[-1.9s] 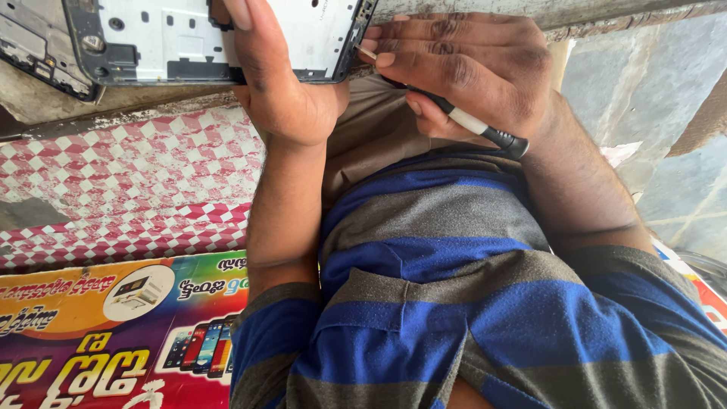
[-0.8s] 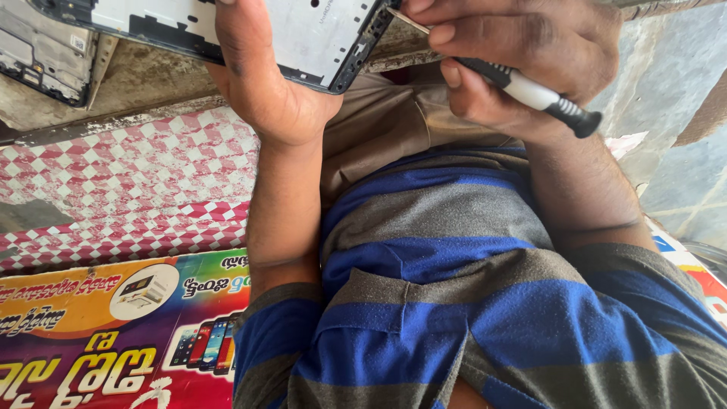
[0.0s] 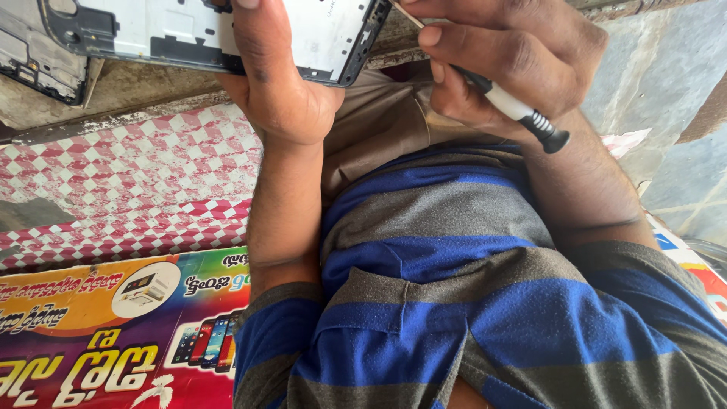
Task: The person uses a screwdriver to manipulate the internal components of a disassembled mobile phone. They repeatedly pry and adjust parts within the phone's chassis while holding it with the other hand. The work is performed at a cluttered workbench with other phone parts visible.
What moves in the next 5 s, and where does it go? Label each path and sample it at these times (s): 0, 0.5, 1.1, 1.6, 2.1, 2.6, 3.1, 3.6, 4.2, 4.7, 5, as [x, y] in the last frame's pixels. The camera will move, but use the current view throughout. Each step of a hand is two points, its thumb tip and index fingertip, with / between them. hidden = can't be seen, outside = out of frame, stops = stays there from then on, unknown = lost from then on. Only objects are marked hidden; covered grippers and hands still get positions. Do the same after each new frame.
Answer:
black and silver phone chassis: [216, 25] [223, 15] [220, 18] [218, 21] [222, 23] [220, 19] [226, 18] [227, 16] [226, 15] stops
black and white precision screwdriver: [482, 83] [467, 96] [471, 96] [503, 81] [499, 82] [494, 83] [498, 78] [506, 82] [510, 85] [500, 84] [514, 77]
left hand: [331, 17]/outside outside [315, 2]/outside [313, 25]/outside [334, 17]/outside [322, 15]/outside [344, 23]/outside [346, 15]/outside [325, 14]/outside [321, 14]/outside [329, 13]/outside
right hand: [433, 41]/[432, 35] [433, 50]/[428, 38] [434, 57]/[434, 45] [451, 49]/[444, 36] unknown

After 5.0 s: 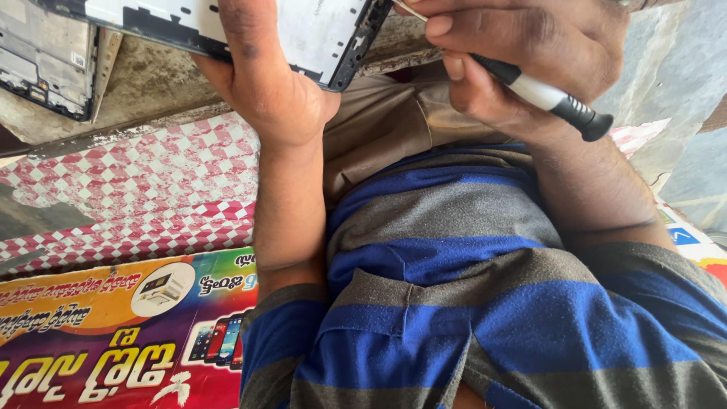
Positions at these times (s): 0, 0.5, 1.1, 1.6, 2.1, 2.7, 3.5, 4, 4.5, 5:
black and white precision screwdriver: [505, 72] [493, 78] [496, 78] [503, 76] [484, 81] [492, 75] [503, 67] [509, 64] [501, 66] [501, 64]
left hand: [322, 13]/outside [330, 28]/outside [323, 11]/outside [315, 13]/outside [326, 18]/outside [323, 20]/outside [306, 9]/outside [310, 10]/outside [327, 14]/outside [320, 19]/outside
right hand: [454, 40]/[438, 35] [445, 62]/[434, 39] [443, 58]/[438, 32] [454, 52]/[439, 31] [446, 37]/[436, 25] unknown

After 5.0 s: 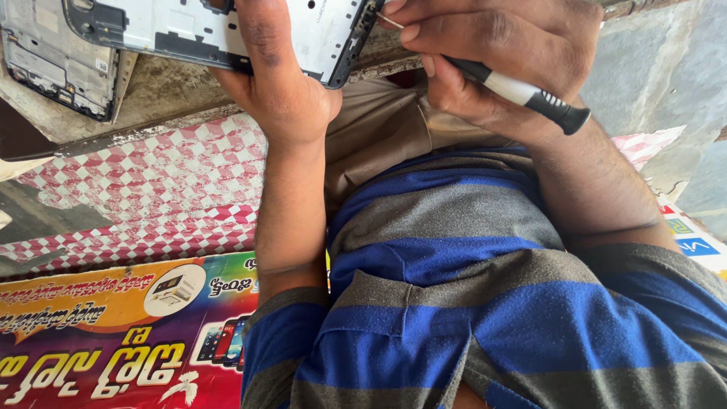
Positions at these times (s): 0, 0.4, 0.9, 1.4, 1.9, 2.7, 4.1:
black and white precision screwdriver: [483, 73] [483, 70] [471, 83] [476, 77] [487, 66] [487, 69] [477, 76]
left hand: [320, 30]/outside [326, 20]/outside [312, 20]/outside [301, 19]/outside [283, 24]/outside [259, 19]/outside [317, 16]/outside
right hand: [436, 43]/[421, 39] [436, 37]/[421, 32] [416, 56]/[410, 52] [421, 56]/[427, 49] [434, 45]/[435, 39] [434, 40]/[437, 36] [420, 46]/[429, 43]

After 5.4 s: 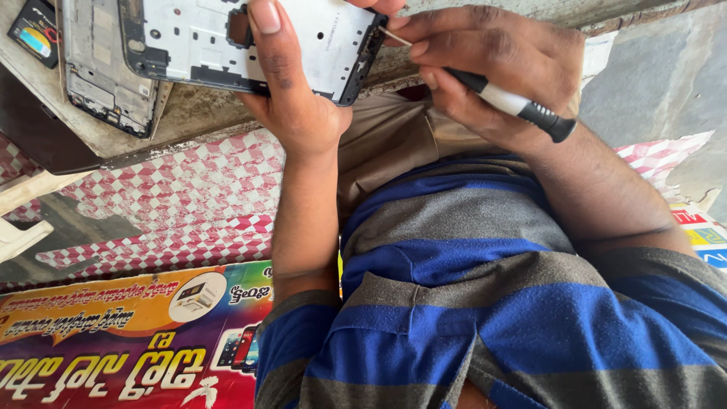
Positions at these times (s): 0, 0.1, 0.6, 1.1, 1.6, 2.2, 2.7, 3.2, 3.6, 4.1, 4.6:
black and white precision screwdriver: [479, 84] [476, 85] [473, 84] [476, 84] [473, 86] [474, 90] [473, 91] [468, 87] [464, 87] [477, 85] [478, 86]
left hand: [301, 36]/outside [314, 30]/outside [309, 33]/[268, 8] [296, 40]/[267, 17] [309, 31]/[266, 10] [316, 28]/[267, 0] [319, 29]/[268, 2] [317, 31]/[268, 8] [315, 27]/[264, 2] [312, 28]/outside [259, 18]/[336, 11]

